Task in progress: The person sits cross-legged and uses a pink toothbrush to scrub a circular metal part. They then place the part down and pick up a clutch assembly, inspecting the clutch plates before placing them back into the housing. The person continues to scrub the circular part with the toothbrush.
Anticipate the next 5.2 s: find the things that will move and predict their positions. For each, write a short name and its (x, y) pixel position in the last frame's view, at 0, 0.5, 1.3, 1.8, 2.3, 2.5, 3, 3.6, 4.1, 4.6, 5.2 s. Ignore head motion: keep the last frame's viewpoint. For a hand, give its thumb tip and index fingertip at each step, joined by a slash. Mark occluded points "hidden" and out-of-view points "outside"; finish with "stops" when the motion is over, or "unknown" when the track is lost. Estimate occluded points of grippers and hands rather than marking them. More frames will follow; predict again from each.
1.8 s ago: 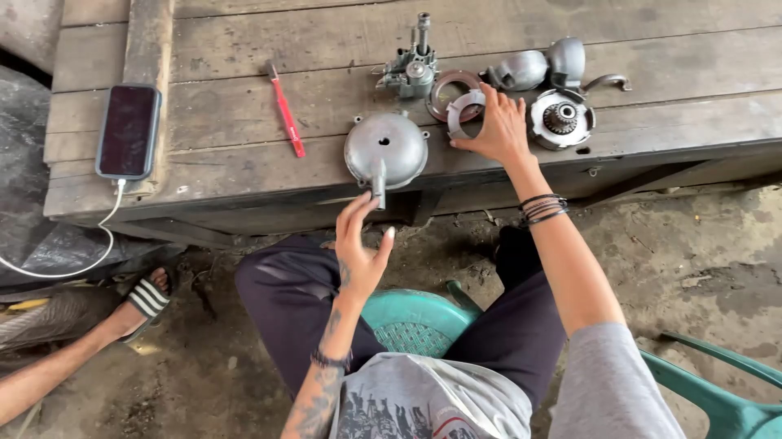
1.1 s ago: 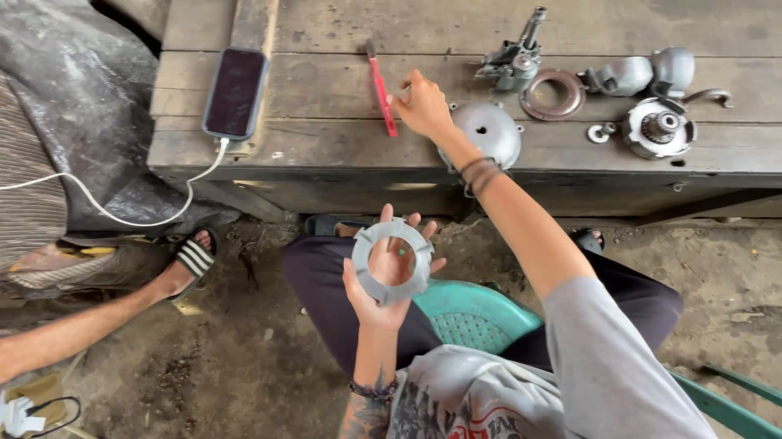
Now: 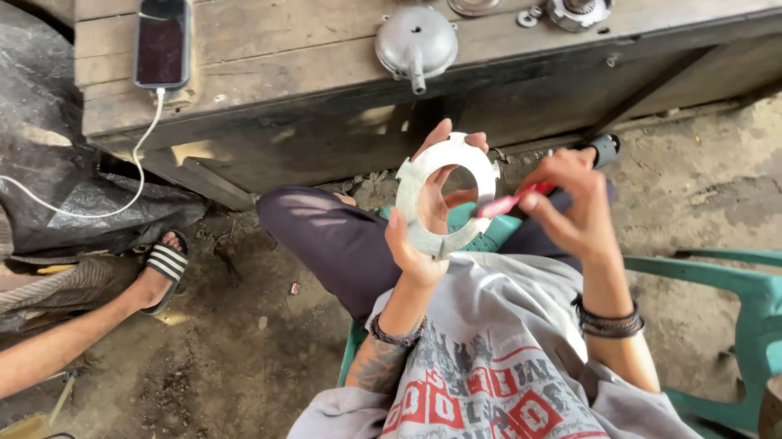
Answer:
pink toothbrush: (525, 195) (708, 202) (756, 364) (744, 381) (748, 383) outside (767, 383) (771, 397) outside outside (620, 354)
silver tabbed metal ring (clutch plate): (447, 196) (533, 254) (616, 319) (599, 326) (665, 354) (667, 365) (630, 354) (630, 366) (651, 385) (608, 368) (621, 328)
left hand: (397, 211)/(446, 124) (484, 247)/(544, 187) (613, 330)/(644, 255) (590, 341)/(645, 273) (668, 360)/(719, 315) (672, 363)/(719, 321) (644, 352)/(678, 290) (634, 364)/(673, 356) (638, 375)/(684, 375) (584, 384)/(650, 307) (596, 339)/(655, 261)
right hand: (520, 206)/(518, 197) (697, 207)/(705, 204) (694, 375)/(724, 369) (664, 391)/(709, 376) (665, 397)/(705, 375) (744, 400)/outside (681, 392)/(715, 367) (675, 402)/(724, 384) (671, 404)/(734, 381) (756, 394)/outside (606, 362)/(616, 360)

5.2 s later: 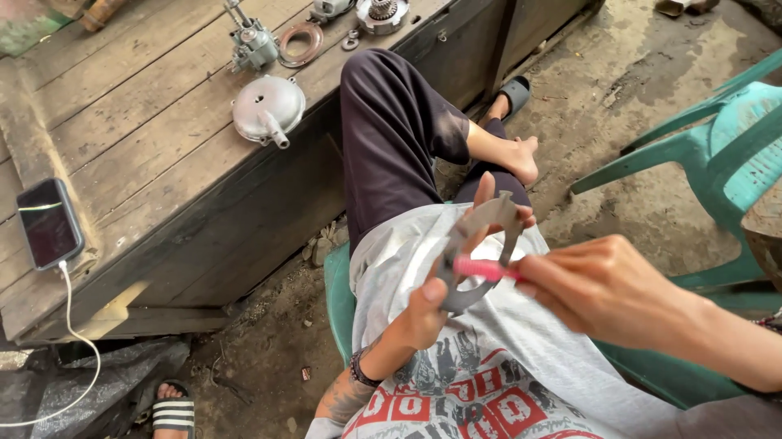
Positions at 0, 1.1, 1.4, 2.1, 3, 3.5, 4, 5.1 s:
pink toothbrush: (519, 276) (517, 313) (516, 302) (516, 283) (531, 269) (508, 295) (518, 270) (560, 155)
silver tabbed metal ring (clutch plate): (477, 254) (424, 252) (431, 266) (409, 280) (451, 314) (421, 275) (426, 311) (457, 313)
left hand: (437, 278)/(489, 181) (389, 244)/(395, 159) (424, 389)/(413, 193) (371, 237)/(392, 206) (414, 424)/(458, 236) (406, 238)/(405, 165) (389, 428)/(424, 224) (413, 397)/(476, 243)
right hand: (518, 289)/(529, 282) (514, 328)/(532, 323) (510, 319)/(526, 311) (515, 302)/(522, 300) (522, 276)/(498, 278) (503, 307)/(506, 309) (514, 287)/(524, 288) (505, 263)/(530, 196)

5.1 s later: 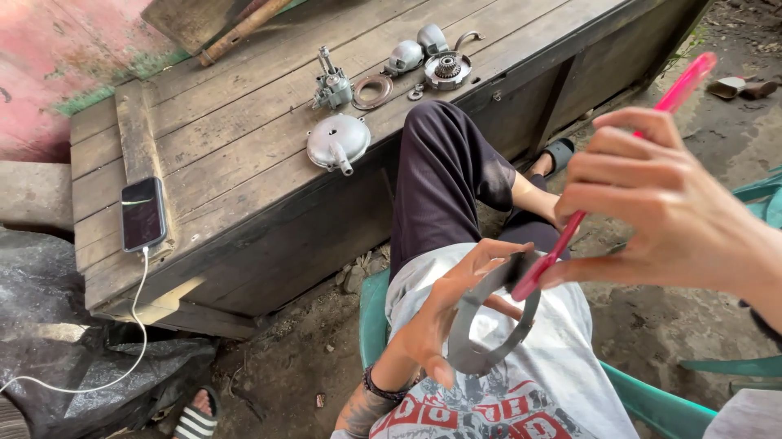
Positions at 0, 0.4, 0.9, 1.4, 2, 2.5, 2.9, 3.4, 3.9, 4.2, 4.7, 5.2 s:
pink toothbrush: (593, 195) (613, 197) (611, 201) (596, 219) (591, 210) (577, 217) (555, 148) (538, 273) (516, 260) (503, 272) (494, 289) (468, 319)
silver tabbed metal ring (clutch plate): (494, 313) (484, 325) (496, 322) (509, 319) (500, 320) (507, 323) (464, 279) (467, 276) (472, 279) (464, 280) (467, 280) (377, 242)
left hand: (448, 379)/(514, 258) (407, 341)/(518, 347) (445, 355)/(518, 339) (465, 351)/(536, 339) (475, 339)/(538, 317) (469, 342)/(539, 329) (411, 348)/(474, 201) (437, 354)/(480, 212) (459, 366)/(485, 215) (446, 368)/(480, 218) (456, 372)/(492, 273) (374, 328)/(351, 180)
right hand: (537, 284)/(564, 227) (555, 291)/(577, 232) (558, 300)/(574, 241) (544, 320)/(577, 260) (538, 308)/(555, 251) (525, 317)/(551, 255) (539, 158)/(551, 146) (537, 272)/(544, 240) (512, 275)/(519, 243) (507, 290)/(509, 271) (495, 306)/(498, 282) (464, 324)/(449, 306)

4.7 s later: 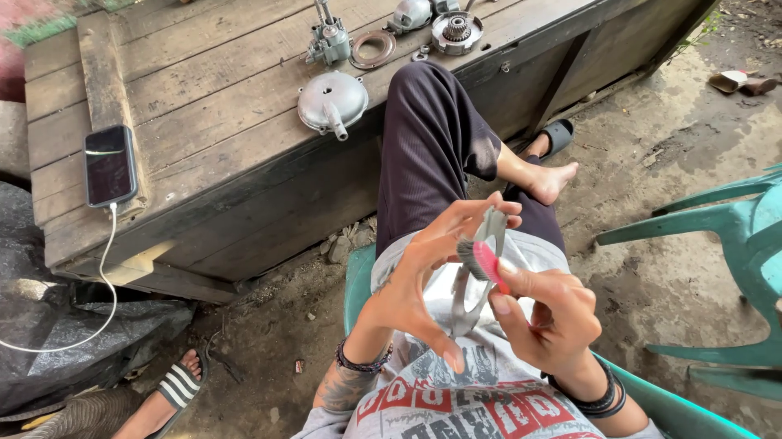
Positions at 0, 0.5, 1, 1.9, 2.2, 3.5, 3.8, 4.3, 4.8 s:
pink toothbrush: (499, 279) (469, 309) (472, 291) (472, 289) (470, 322) (664, 224) (732, 112) (630, 102) (592, 86)
silver tabbed metal ring (clutch plate): (478, 271) (380, 222) (377, 232) (368, 232) (400, 231) (522, 270) (538, 190) (468, 179) (522, 102)
left hand: (458, 370)/(506, 265) (372, 319)/(353, 147) (376, 340)/(352, 161) (363, 339)/(337, 160) (409, 339)/(374, 162) (557, 266)/(579, 232) (572, 183)/(603, 150) (485, 168)/(491, 175) (486, 90)/(529, 98)
right hand: (499, 297)/(504, 271) (463, 313)/(449, 293) (469, 299)/(461, 273) (468, 294)/(461, 269) (469, 329)/(458, 306) (618, 267)/(630, 240) (691, 136)/(684, 127) (611, 89)/(609, 113) (585, 75)/(586, 98)

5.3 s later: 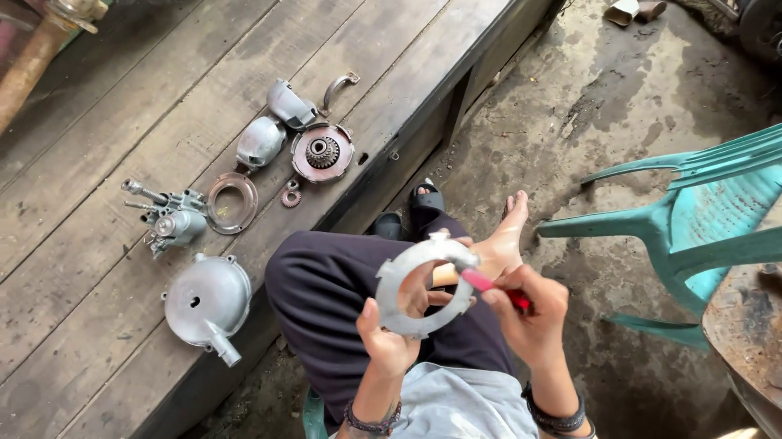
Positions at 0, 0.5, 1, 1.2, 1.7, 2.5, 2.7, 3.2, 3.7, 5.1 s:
pink toothbrush: (495, 290) (479, 311) (423, 334) (435, 306) (424, 338) (463, 310) (470, 317) (509, 311) (475, 323) (424, 245)
silver tabbed metal ring (clutch plate): (426, 288) (415, 289) (362, 292) (362, 296) (380, 292) (411, 293) (421, 304) (451, 316) (417, 295) (238, 209)
left hand: (372, 301)/(446, 258) (360, 305)/(423, 260) (313, 311)/(361, 250) (319, 313)/(367, 248) (341, 300)/(378, 236) (364, 291)/(417, 242) (364, 305)/(425, 267) (384, 298)/(450, 285) (373, 295)/(419, 248) (264, 222)/(233, 185)
right hand: (484, 290)/(502, 297) (465, 313)/(483, 318) (419, 333)/(432, 344) (433, 307)/(439, 320) (409, 344)/(430, 351) (466, 318)/(457, 338) (476, 327)/(468, 349) (474, 313)/(480, 306) (456, 341)/(448, 311) (420, 229)/(419, 222)

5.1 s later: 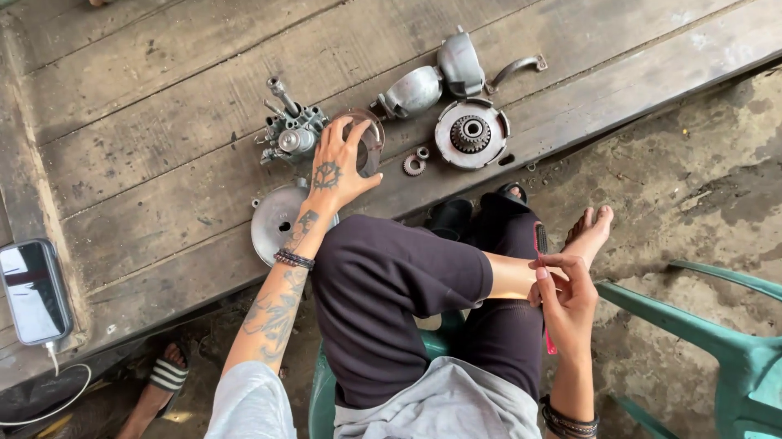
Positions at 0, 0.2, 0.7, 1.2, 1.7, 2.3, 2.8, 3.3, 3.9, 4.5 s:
pink toothbrush: (545, 290) (540, 290) (528, 283) (524, 295) (543, 251) (564, 85) (585, 99) (579, 78) stops
round clutch assembly with center gear: (470, 134) (470, 134) (470, 134) (470, 134) (470, 134) (470, 134) (470, 134) (476, 140) (486, 158) (494, 143)
left hand: (378, 175)/(366, 124) (379, 176)/(368, 121) (391, 292)/(396, 287) (370, 271)/(388, 250) (497, 275)/(487, 230) (453, 88)/(469, 75) (443, 113)/(448, 120) (440, 124)/(442, 122) (456, 141)/(455, 139) (470, 83)/(473, 66)
right hand: (545, 268)/(546, 260) (542, 269)/(542, 258) (494, 292)/(502, 268) (492, 292)/(496, 290) (527, 252)/(541, 263) (551, 78)/(551, 68) (563, 98)/(560, 89) (476, 194)/(491, 89) (471, 194)/(484, 100) (478, 177)/(499, 84)

